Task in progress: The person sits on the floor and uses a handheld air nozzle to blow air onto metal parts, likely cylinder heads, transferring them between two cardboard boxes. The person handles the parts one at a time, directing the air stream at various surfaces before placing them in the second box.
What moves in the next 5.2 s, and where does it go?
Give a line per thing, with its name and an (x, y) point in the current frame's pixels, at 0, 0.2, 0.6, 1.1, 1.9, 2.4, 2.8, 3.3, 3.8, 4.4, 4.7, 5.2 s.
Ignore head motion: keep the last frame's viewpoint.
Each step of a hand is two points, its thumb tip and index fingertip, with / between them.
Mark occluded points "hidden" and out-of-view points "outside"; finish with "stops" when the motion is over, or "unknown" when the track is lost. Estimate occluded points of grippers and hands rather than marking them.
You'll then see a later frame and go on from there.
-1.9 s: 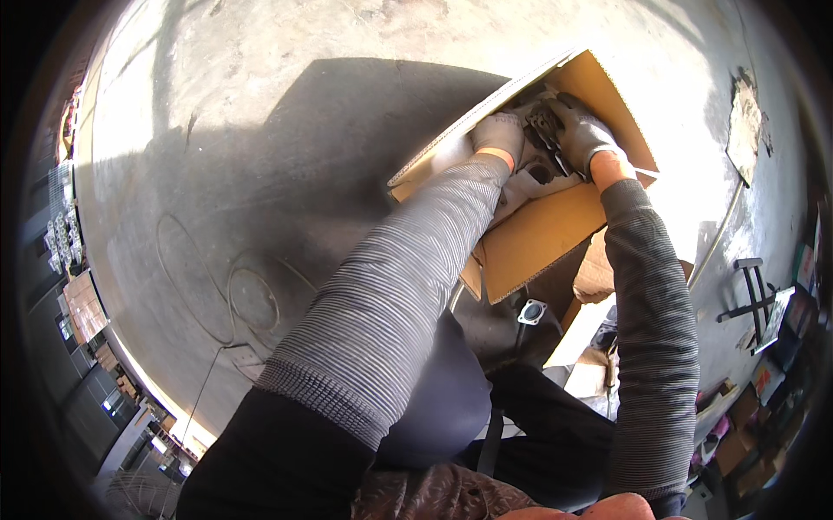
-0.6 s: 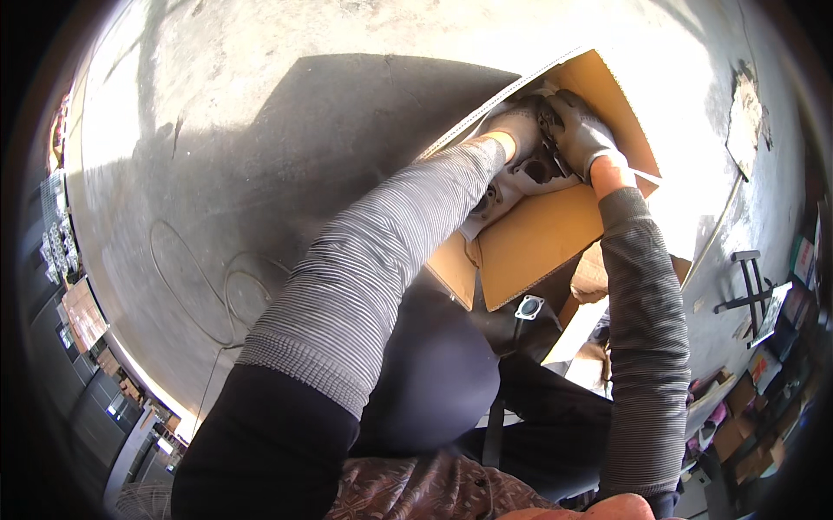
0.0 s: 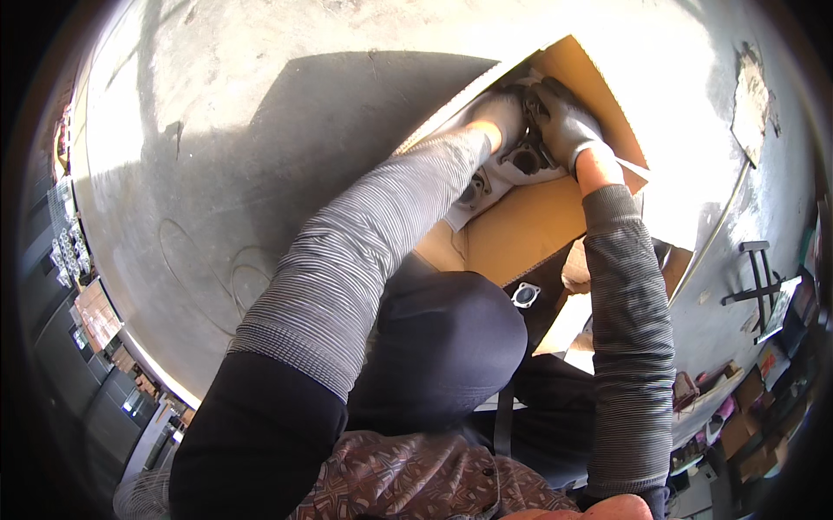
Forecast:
finned metal cylinder: (471, 191) (471, 191) (478, 192) (488, 194) (523, 93) (535, 75) (523, 88) (526, 76) (505, 98) (502, 97) (505, 94) (513, 90)
left hand: (519, 109)/(520, 100) (517, 107)/(524, 101) (483, 168)/(492, 147) (483, 203)/(478, 188) (508, 96)/(511, 78) (521, 79)/(524, 69) (501, 95)/(509, 81) (520, 83)/(522, 80) (505, 102)/(501, 102) (512, 92)/(508, 90) (514, 94)/(512, 85) (503, 102)/(504, 94)
right hand: (536, 107)/(535, 83) (532, 106)/(530, 81) (537, 113)/(531, 85) (539, 112)/(533, 82) (535, 109)/(531, 89) (548, 108)/(539, 77) (544, 105)/(537, 72) (551, 100)/(540, 67) (533, 120)/(525, 94) (532, 101)/(531, 86) (531, 104)/(531, 90) (551, 102)/(537, 75)

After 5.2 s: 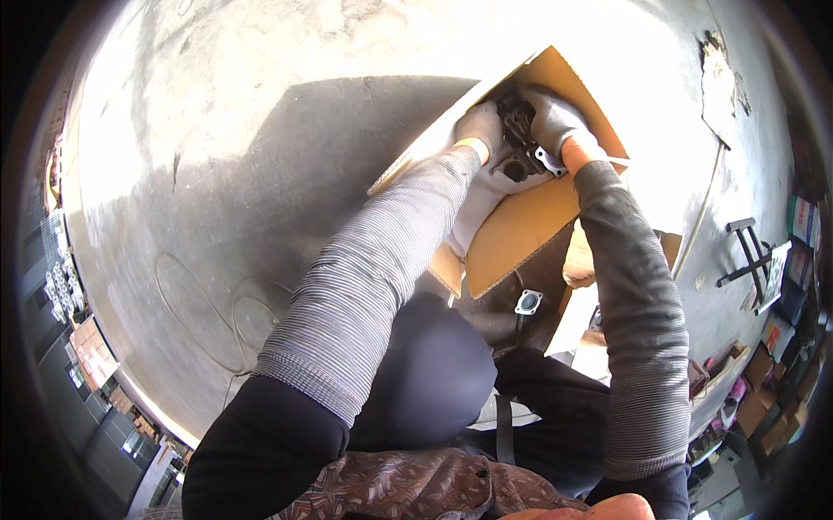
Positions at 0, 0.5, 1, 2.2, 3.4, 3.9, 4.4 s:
air blow gun with long nozzle: hidden (617, 340) (617, 340) (617, 340) (627, 420) (628, 471) (625, 467)
finned metal cylinder: hidden (601, 319) (601, 319) (601, 319) (608, 304) (606, 329) (610, 312)
left hand: (490, 120)/(490, 113) (493, 102)/(487, 100) (483, 117)/(473, 112) (518, 183)/(521, 172) (612, 310)/(617, 293) (611, 311)/(616, 305) (612, 306)/(617, 290)
right hand: (535, 115)/(520, 91) (659, 294)/(650, 269) (672, 332)/(669, 312) (592, 372)/(618, 354) (609, 423)/(621, 410) (606, 468)/(611, 456) (613, 464)/(617, 456)

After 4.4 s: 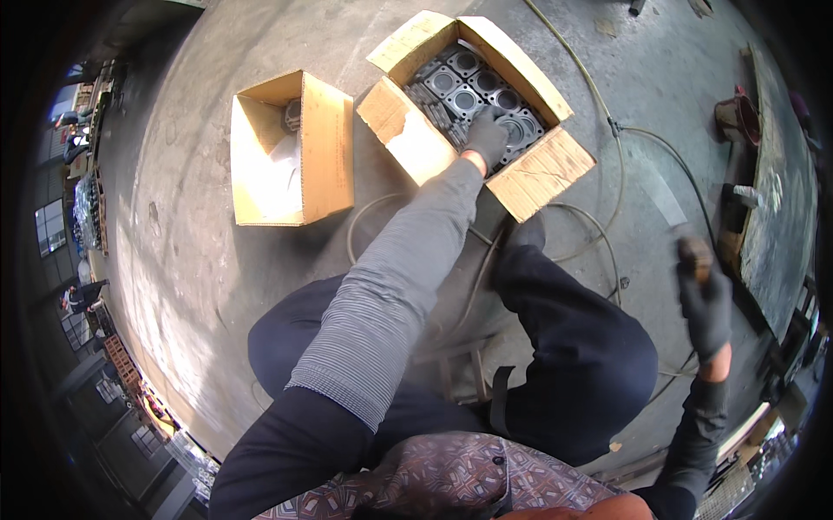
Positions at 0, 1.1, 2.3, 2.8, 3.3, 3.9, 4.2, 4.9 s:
air blow gun with long nozzle: (692, 253) (723, 220) (694, 243) (710, 263) (692, 238) (520, 113) (522, 120) (506, 122)
finned metal cylinder: (509, 133) (491, 137) (486, 128) (451, 131) (330, 167) (271, 149) (289, 127) (277, 117)
left hand: (514, 128)/(505, 113) (486, 125)/(500, 122) (479, 119)/(486, 109) (437, 129)/(449, 113) (333, 139)/(334, 154) (272, 143)/(264, 136) (286, 126)/(277, 118) (280, 116)/(270, 107)
right hand: (689, 271)/(689, 257) (681, 260)/(676, 248) (695, 265)/(687, 253) (701, 279)/(694, 261) (670, 252)/(653, 226) (548, 147)/(541, 137) (545, 151)/(542, 140) (530, 152)/(530, 145)

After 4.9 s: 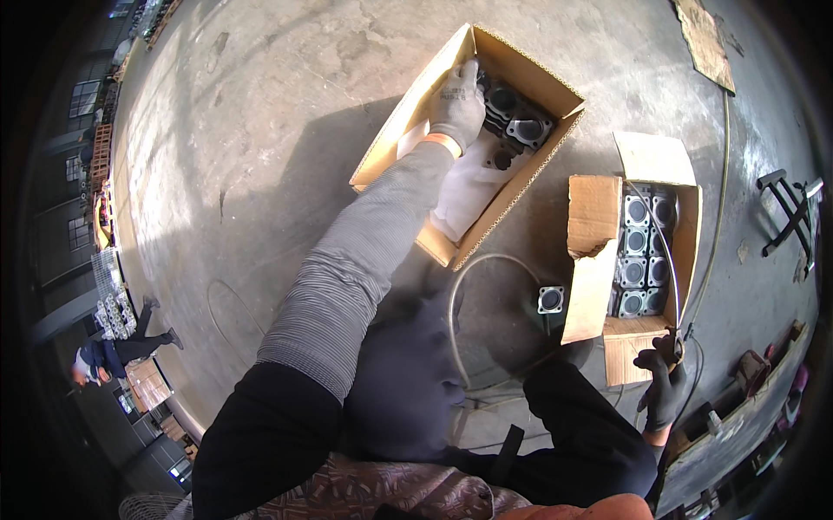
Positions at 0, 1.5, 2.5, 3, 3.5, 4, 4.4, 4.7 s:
air blow gun with long nozzle: (673, 344) (672, 353) (672, 380) (667, 413) (655, 415) (652, 418) (654, 419) (674, 419)
finned metal cylinder: (631, 303) (631, 303) (631, 303) (631, 303) (631, 303) (630, 300) (618, 298) (648, 299)
left hand: (481, 87)/(476, 65) (508, 135)/(532, 108) (506, 127)/(530, 103) (630, 248)/(635, 237) (631, 277)/(635, 260) (622, 295)/(618, 284) (616, 298)/(618, 289) (649, 282)/(650, 274)
right hand: (657, 356)/(656, 343) (657, 363)/(656, 349) (659, 394)/(667, 372) (660, 425)/(663, 415) (646, 425)/(647, 418) (642, 426)/(645, 417) (641, 426)/(651, 410) (664, 457)/(669, 439)

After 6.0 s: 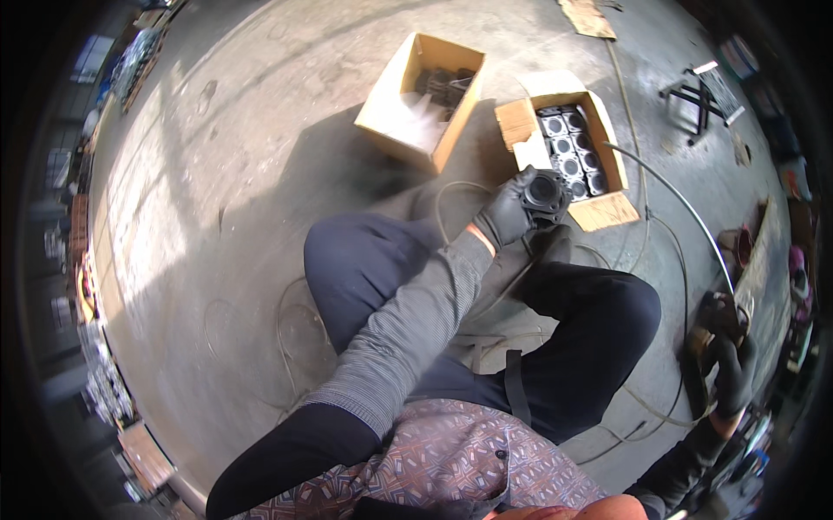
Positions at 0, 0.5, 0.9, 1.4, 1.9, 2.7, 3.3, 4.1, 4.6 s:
air blow gun with long nozzle: (731, 312) (671, 219) (645, 201) (641, 199) (656, 221) (672, 260) (660, 271) (649, 220) (649, 225)
finned metal cylinder: (544, 195) (412, 73) (440, 80) (439, 83) (440, 81) (440, 78) (440, 78) hidden hidden
finned metal cylinder: (515, 205) (515, 205) (515, 205) (515, 205) (515, 205) (493, 191) (507, 165) (433, 79) (427, 82)
left hand: (532, 168)/(555, 174) (416, 67)/(416, 57) (440, 80)/(439, 75) (437, 86)/(431, 81) (468, 99)/(471, 93) (501, 195)/(498, 202) (503, 134)/(525, 155) (432, 76)/(428, 66) (434, 78)/(428, 74)
right hand: (702, 336)/(698, 320) (664, 230)/(656, 228) (638, 210)/(633, 216) (633, 208)/(630, 205) (645, 227)/(639, 232) (665, 269)/(659, 259) (680, 275)/(677, 270) (642, 231)/(638, 226) (639, 232)/(637, 229)

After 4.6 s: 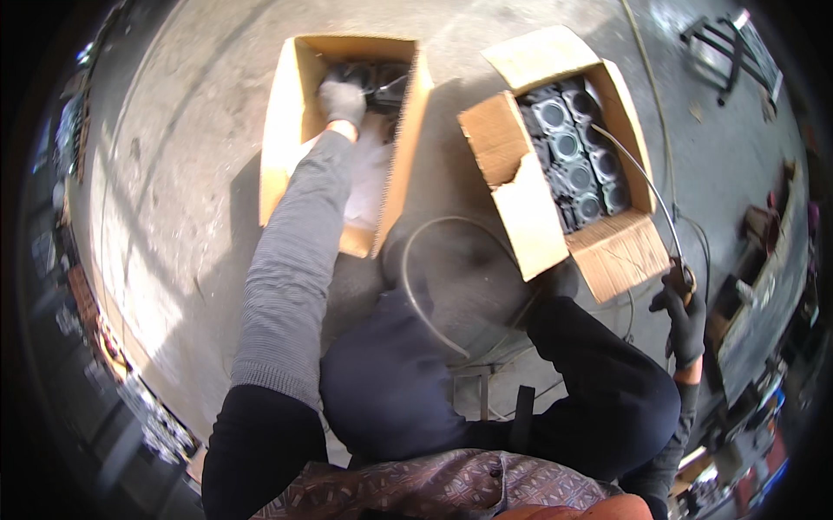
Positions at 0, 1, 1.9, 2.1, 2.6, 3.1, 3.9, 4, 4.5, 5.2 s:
air blow gun with long nozzle: (681, 277) (655, 283) (662, 283) (664, 283) (666, 277) (667, 283) (695, 400) (731, 420) (690, 458) (716, 371)
finned metal cylinder: (614, 196) (614, 196) (614, 196) (614, 196) (614, 196) (611, 199) (532, 200) (509, 228) (462, 260) (402, 246)
left hand: (358, 73)/(348, 67) (539, 130)/(540, 125) (596, 170)/(592, 149) (602, 173)/(594, 148) (602, 167)/(592, 152) (617, 207)/(612, 198) (523, 157)/(540, 160) (505, 179)/(527, 187) (462, 208)/(489, 215) (392, 199)/(422, 188)
right hand: (668, 290)/(666, 277) (644, 293)/(645, 280) (651, 291)/(652, 280) (652, 289)/(654, 277) (653, 284)/(654, 273) (653, 290)/(653, 281) (698, 418)/(705, 394) (693, 437)/(700, 414) (677, 480)/(687, 454) (694, 399)/(697, 365)

